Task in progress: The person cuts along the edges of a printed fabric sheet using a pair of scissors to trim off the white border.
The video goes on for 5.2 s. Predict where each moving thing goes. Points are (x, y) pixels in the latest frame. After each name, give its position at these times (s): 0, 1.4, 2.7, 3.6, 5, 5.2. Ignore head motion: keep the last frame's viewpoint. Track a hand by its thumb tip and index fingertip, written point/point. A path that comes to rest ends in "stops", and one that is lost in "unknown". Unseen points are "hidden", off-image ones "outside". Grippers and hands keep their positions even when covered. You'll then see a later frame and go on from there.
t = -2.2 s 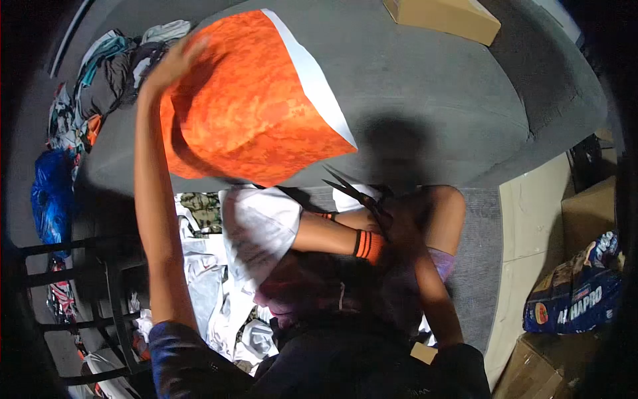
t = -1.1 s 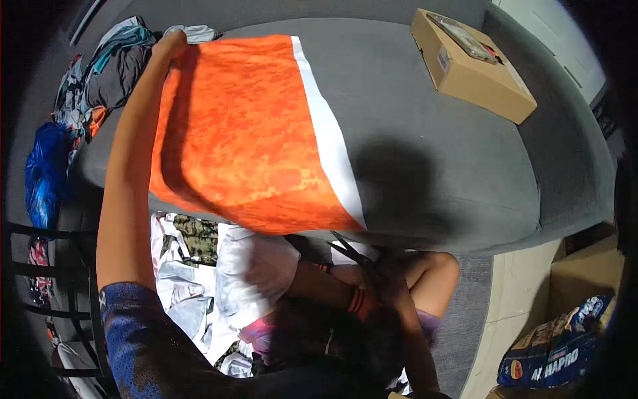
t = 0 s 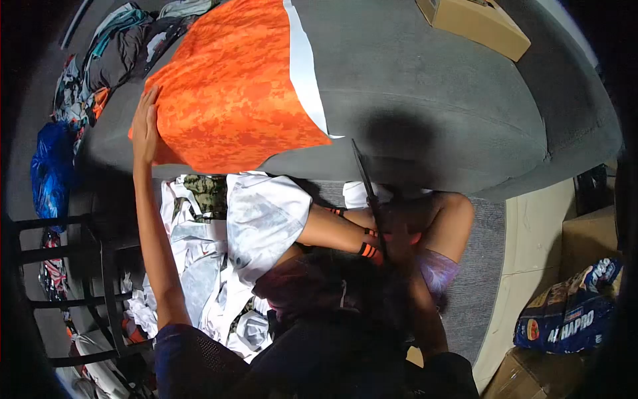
orange camouflage fabric sheet with white border: (237, 92) (229, 86) (221, 92) (228, 91) stops
large black scissors: (373, 199) (373, 181) (375, 174) (375, 177) (379, 183) (379, 185)
left hand: (157, 107)/(163, 90) (293, 108)/(305, 59) (284, 114)/(306, 62) stops
right hand: (363, 241)/(370, 223) (367, 238)/(387, 227) (359, 238)/(389, 234) (354, 238)/(386, 241) (366, 243)/(389, 249) (369, 244)/(392, 247)

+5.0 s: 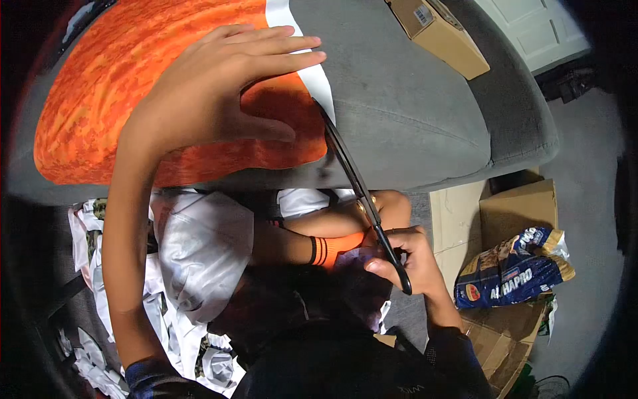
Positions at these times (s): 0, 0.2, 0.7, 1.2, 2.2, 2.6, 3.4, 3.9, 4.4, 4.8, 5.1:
orange camouflage fabric sheet with white border: (184, 80) (187, 76) (192, 66) (175, 72) (171, 79) (172, 78) (193, 65) (204, 62) (177, 78) (157, 101) (157, 103)
large black scissors: (366, 202) (360, 204) (351, 193) (358, 186) (365, 189) (366, 193) (349, 202) (314, 202) (323, 197) (328, 197) (334, 199)
left hand: (259, 123)/(319, 60) (260, 124)/(321, 59) (266, 117)/(316, 62) (260, 117)/(310, 68) (263, 121)/(311, 69) (271, 118)/(306, 70) (271, 141)/(319, 92) (276, 141)/(309, 93) (264, 137)/(305, 94) (257, 131)/(307, 93) (261, 133)/(313, 93)
right hand: (364, 267)/(385, 267) (362, 265)/(383, 263) (366, 260)/(378, 255) (364, 259)/(380, 260) (369, 261)/(393, 261) (369, 264)/(395, 266) (356, 269)/(374, 263) (308, 245)/(323, 231) (312, 249)/(331, 239) (309, 250)/(326, 246) (315, 255)/(331, 250)

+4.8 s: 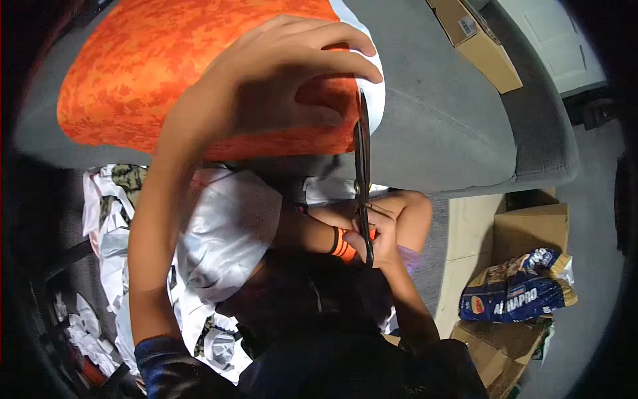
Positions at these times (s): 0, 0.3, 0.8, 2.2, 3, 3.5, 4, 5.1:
orange camouflage fabric sheet with white border: (214, 62) (214, 64) (222, 68) (255, 63) hidden hidden (254, 57) (248, 55)
right hand: (338, 237)/(356, 235) (344, 242)/(361, 239) (343, 240)/(363, 241) (341, 240)/(358, 238) (341, 241)/(343, 217) (342, 239)/(354, 240) (343, 242)/(356, 242) (362, 250)/(376, 249)

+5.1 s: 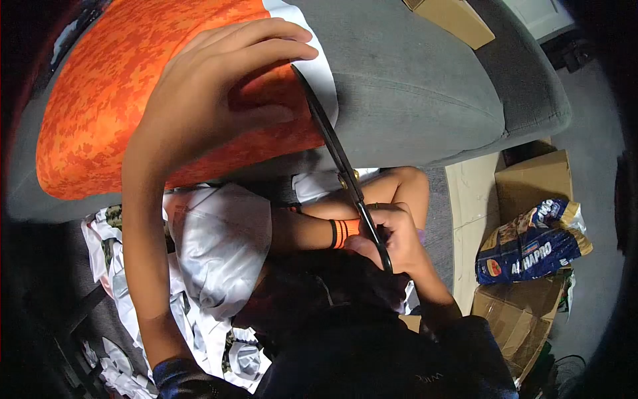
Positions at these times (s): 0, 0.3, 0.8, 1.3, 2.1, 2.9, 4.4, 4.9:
orange camouflage fabric sheet with white border: (181, 82) (182, 80) (183, 79) (183, 79) (170, 81) (159, 97) (159, 86) (162, 83)
large black scissors: (349, 180) (348, 181) (347, 181) (352, 182) (335, 192) (328, 190) (324, 192) (324, 195)
left hand: (259, 110)/(309, 56) (259, 109)/(308, 54) (258, 110)/(308, 48) (258, 110)/(307, 49) (247, 98)/(305, 38) (256, 96)/(296, 40) (252, 107)/(298, 40) (259, 100)/(300, 42)
right hand: (354, 245)/(369, 240) (353, 246)/(369, 243) (355, 248)/(369, 244) (351, 246)/(374, 249) (335, 262)/(350, 261) (315, 261)/(333, 274) (305, 267)/(326, 285) (307, 270)/(329, 288)

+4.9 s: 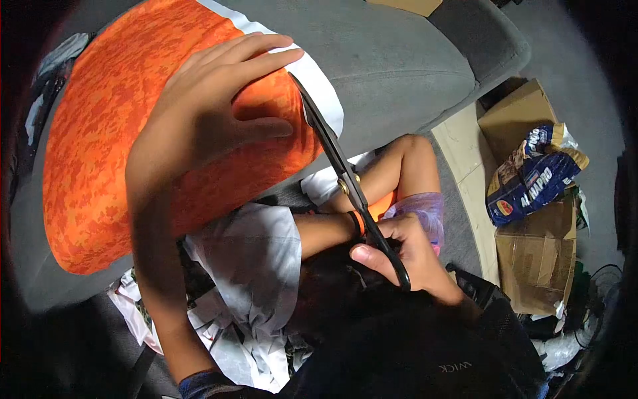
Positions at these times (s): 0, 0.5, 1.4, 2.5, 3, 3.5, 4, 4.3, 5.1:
orange camouflage fabric sheet with white border: (181, 122) (187, 119) (329, 63) (164, 145) (170, 138) (191, 131) (181, 130) (244, 84) (270, 72)
large black scissors: (350, 185) (355, 193) (382, 184) (372, 197) (376, 191) (377, 187) (375, 194) (368, 196) (399, 198)
left hand: (271, 117)/(297, 57) (262, 127)/(300, 56) (366, 61)/(367, 21) outside (103, 63)/(94, 59) (162, 3)/(142, 14) outside outside (417, 89)/(418, 79)
right hand: (357, 253)/(380, 263) (364, 252)/(384, 257) (393, 224)/(395, 223) (381, 227)/(380, 226) (385, 223)/(385, 225) (386, 222)/(387, 224) (384, 223)/(384, 222) (377, 230)/(379, 229) (398, 234)/(399, 235)

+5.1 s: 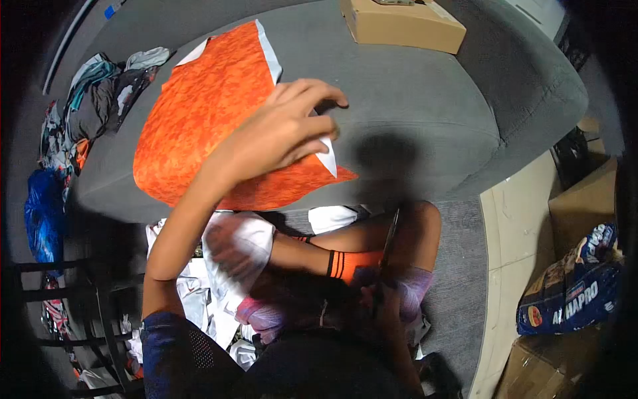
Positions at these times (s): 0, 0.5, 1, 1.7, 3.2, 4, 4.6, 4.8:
large black scissors: (385, 259) (363, 265) (351, 221) (351, 213) (340, 213) stops
left hand: (325, 143)/(333, 131) (285, 161)/(291, 138) (284, 232)/(288, 220) (312, 250)/(313, 242) stops
right hand: (364, 292)/(367, 294) (347, 295)/(355, 285) (338, 258)/(347, 230) (333, 262)/(345, 249) (323, 262)/(341, 262) (326, 258)/(340, 257) (321, 251)/(337, 247) (319, 252)/(336, 250)

